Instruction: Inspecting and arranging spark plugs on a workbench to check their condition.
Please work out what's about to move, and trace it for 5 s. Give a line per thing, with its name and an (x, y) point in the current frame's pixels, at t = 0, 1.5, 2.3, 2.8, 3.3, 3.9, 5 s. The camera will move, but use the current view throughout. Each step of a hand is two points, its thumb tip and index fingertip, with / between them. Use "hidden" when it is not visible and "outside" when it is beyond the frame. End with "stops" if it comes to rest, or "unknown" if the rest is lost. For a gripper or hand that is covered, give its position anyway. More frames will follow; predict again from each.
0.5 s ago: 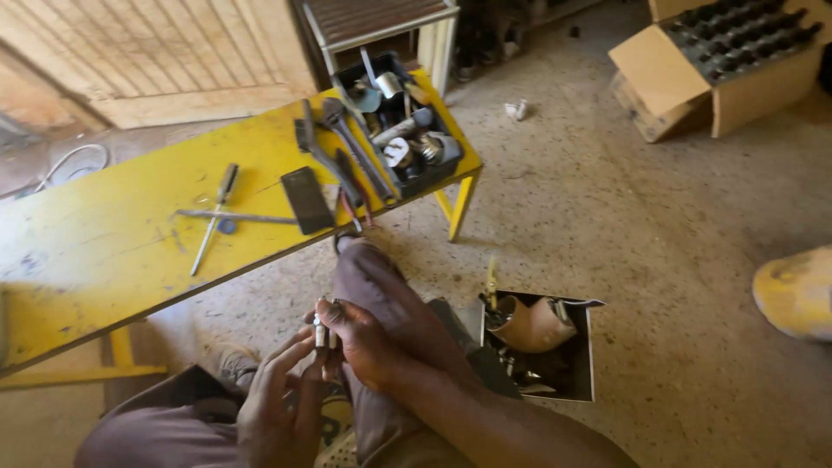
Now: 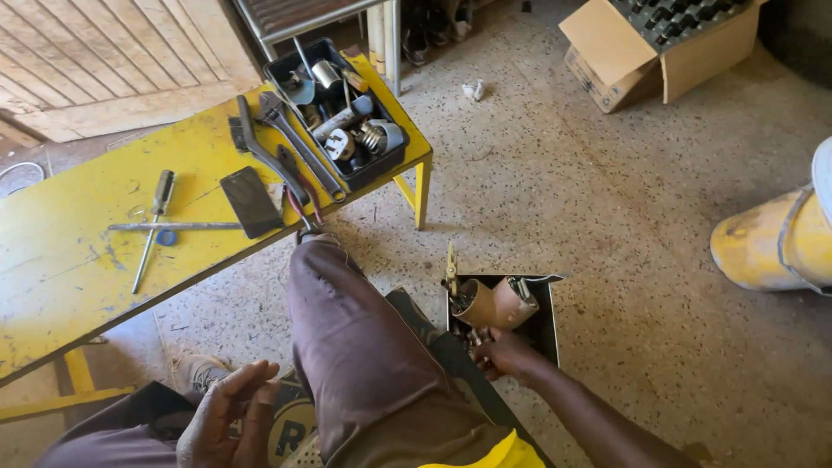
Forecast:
left hand: (269, 384)/(263, 365) (232, 411)/(234, 390) (212, 456)/(232, 417) (229, 449)/(238, 417) outside/(236, 430) outside (145, 426)/(96, 459)
right hand: (475, 354)/(473, 331) (402, 301)/(393, 296) (333, 321)/(321, 319) unknown

